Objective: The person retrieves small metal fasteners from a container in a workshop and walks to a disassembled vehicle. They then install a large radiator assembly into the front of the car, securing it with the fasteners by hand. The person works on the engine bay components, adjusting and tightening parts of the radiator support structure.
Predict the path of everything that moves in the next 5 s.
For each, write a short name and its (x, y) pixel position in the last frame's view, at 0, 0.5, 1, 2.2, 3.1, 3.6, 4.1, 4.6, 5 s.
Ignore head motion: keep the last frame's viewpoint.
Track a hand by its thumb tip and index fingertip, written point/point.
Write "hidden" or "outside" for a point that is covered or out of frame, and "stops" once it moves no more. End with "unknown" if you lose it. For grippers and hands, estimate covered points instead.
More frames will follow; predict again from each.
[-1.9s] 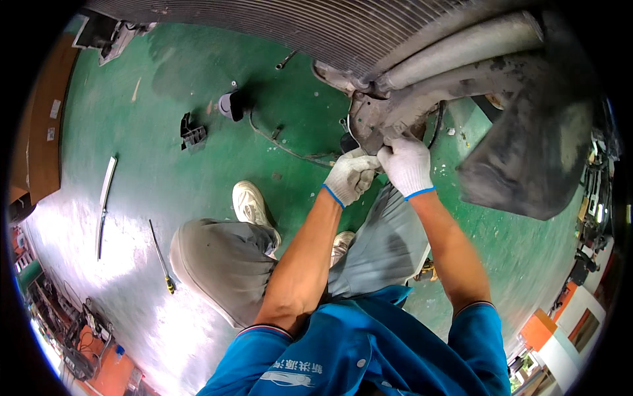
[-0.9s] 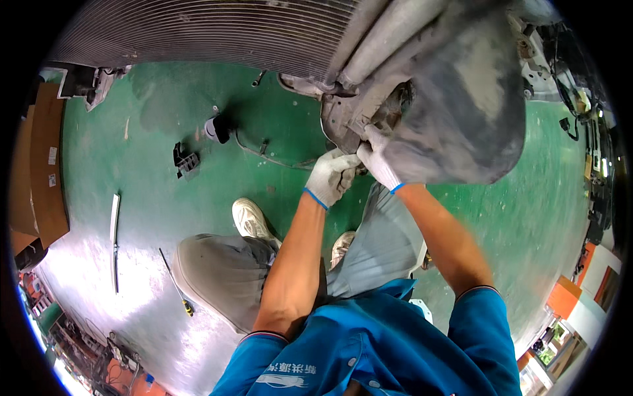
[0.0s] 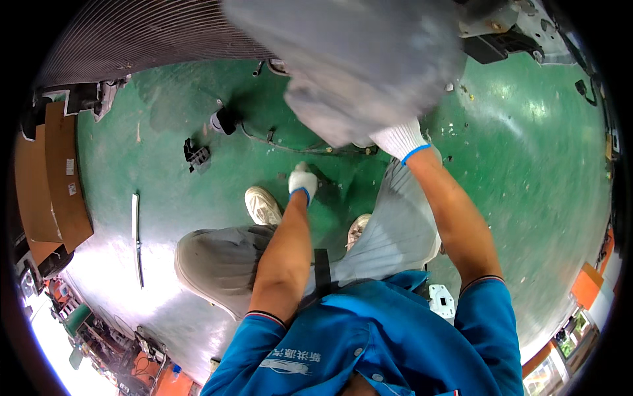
left hand: (308, 174)/(308, 164) (354, 140)/(351, 121) (362, 129)/(345, 105) (341, 112)/(327, 95) (343, 105)/(333, 95) (345, 119)/(325, 104) (351, 129)/(364, 119) (351, 122)/(365, 105) (351, 124)/(366, 110)
right hand: (369, 117)/(367, 109) (373, 115)/(374, 107) (371, 116)/(367, 108) (354, 110)/(350, 99) (364, 115)/(359, 104) (368, 113)/(363, 105) (364, 112)/(369, 104) (367, 115)/(369, 109) (373, 120)/(374, 116)

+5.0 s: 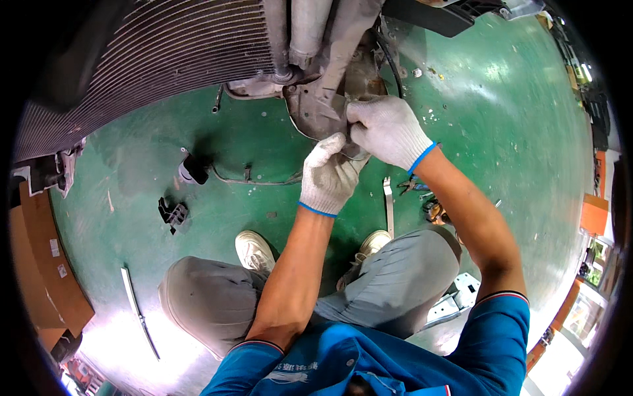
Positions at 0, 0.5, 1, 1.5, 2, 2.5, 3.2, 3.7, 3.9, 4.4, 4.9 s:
bunch of small dark fastener clips: (320, 211) (320, 211) (320, 211) (320, 211) (320, 211) (321, 211) (348, 200) (422, 162) (441, 149) (448, 146) (400, 144)
left hand: (334, 137)/(345, 116) (336, 134)/(348, 118) (338, 132)/(347, 105) (334, 130)/(347, 106) (267, 139)/(279, 135) (306, 211)/(302, 197) (323, 187)/(321, 187) (361, 203)/(361, 207) (379, 226)/(373, 224) (437, 151)/(408, 128) (386, 155)/(373, 145)
right hand: (358, 126)/(357, 121) (353, 125)/(356, 118) (354, 123)/(362, 110) (354, 123)/(371, 111) (393, 174)/(392, 168) (334, 216)/(329, 205) (342, 209)/(336, 200) (405, 169)/(404, 156) (417, 157)/(417, 139) (419, 170)/(437, 151) (399, 173)/(406, 151)

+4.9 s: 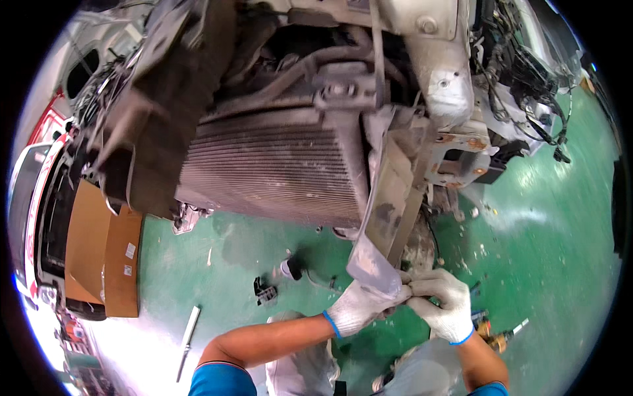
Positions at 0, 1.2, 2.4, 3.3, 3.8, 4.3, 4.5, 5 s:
bunch of small dark fastener clips: (409, 288) outside (76, 202) (160, 79) hidden hidden hidden hidden
left hand: (407, 292)/(408, 284) outside (29, 163)/(52, 144) (104, 42)/(141, 11) (168, 32)/(209, 1) (169, 27)/outside (171, 28)/outside (181, 23)/outside
right hand: (412, 301)/(415, 291) outside (38, 177)/(77, 157) (124, 26)/(172, 14) outside outside outside outside/(317, 2)

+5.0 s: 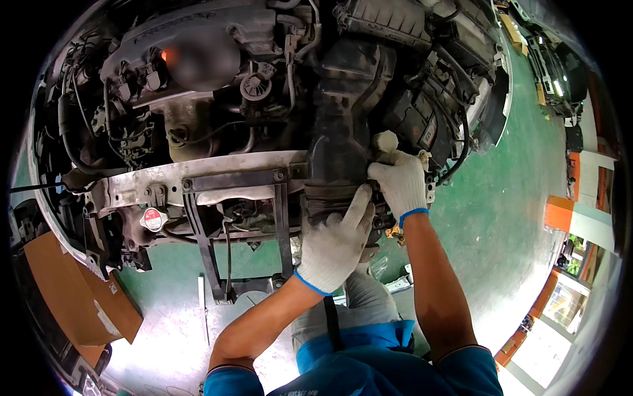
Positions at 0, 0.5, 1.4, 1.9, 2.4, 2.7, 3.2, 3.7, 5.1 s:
flat metal forked pry tool: (366, 229) (366, 229) (366, 229) (366, 229) (362, 224) (361, 228) (417, 258) (408, 185) (398, 175)
left hand: (355, 228)/(370, 205) (354, 227)/(367, 207) (342, 226)/(356, 209) (376, 312)/(382, 306) (300, 286)/(295, 283) (300, 289)/(296, 285) (371, 289)/(378, 276) (350, 202)/(355, 186) (347, 210)/(355, 189)
right hand: (375, 169)/(378, 169) (377, 171)/(375, 170) (377, 221)/(375, 210) (375, 270)/(373, 269) (359, 234)/(361, 233) (363, 238)/(363, 235) (425, 273)/(423, 254) (426, 194)/(417, 170) (410, 182)/(406, 165)

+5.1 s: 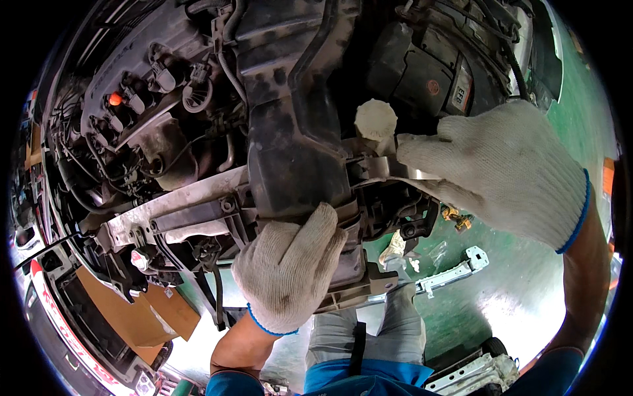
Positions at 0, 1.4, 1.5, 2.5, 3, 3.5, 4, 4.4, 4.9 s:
flat metal forked pry tool: (413, 173) (410, 171) (410, 172) (380, 163) (424, 224) (342, 305) (313, 295) (290, 286) (311, 261)
bunch of small dark fastener clips: hidden hidden hidden hidden hidden (274, 299) (271, 307) (278, 312) (277, 282)
left hand: (333, 239)/(330, 213) (339, 241)/(333, 214) (338, 242)/(333, 215) (339, 233)/(334, 212) (316, 258)/(313, 228) (271, 309)/(265, 265) (279, 320)/(266, 280) (286, 319)/(274, 304) (269, 295)/(258, 281)
right hand: (437, 183)/(428, 153) (439, 182)/(429, 151) (440, 184)/(430, 152) (427, 188)/(412, 159) (447, 245)/(444, 208) (348, 329)/(355, 281) (323, 325)/(327, 275) (284, 320)/(295, 293) (291, 285)/(287, 276)

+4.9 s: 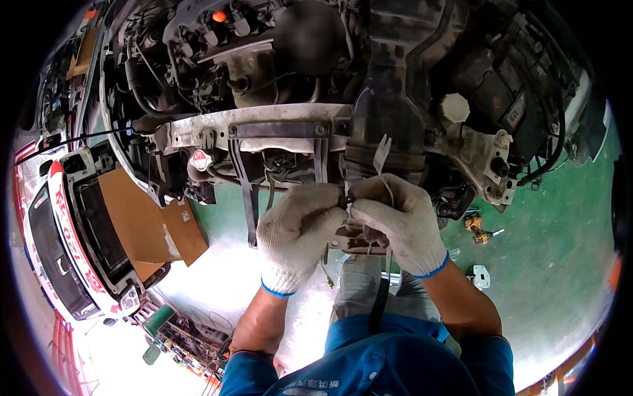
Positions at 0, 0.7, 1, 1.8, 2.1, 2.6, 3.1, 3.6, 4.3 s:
flat metal forked pry tool: (387, 186) (459, 191) (460, 192) (424, 212) (378, 191) (288, 157) (305, 139) (309, 134) (296, 126)
left hand: (334, 211)/(332, 195) (329, 132)/(333, 122) (333, 134)/(338, 122) (330, 128)/(344, 111) (346, 254)/(335, 188) (277, 195)/(270, 156) (284, 165)/(293, 137) (278, 146)/(297, 118) (282, 147)/(299, 102)
right hand: (358, 205)/(354, 200) (431, 216)/(429, 209) (432, 220)/(430, 213) (414, 236)/(421, 201) (373, 214)/(370, 182) (346, 109)/(337, 97) (344, 91)/(339, 78) (342, 93)/(341, 83) (341, 91)/(343, 86)

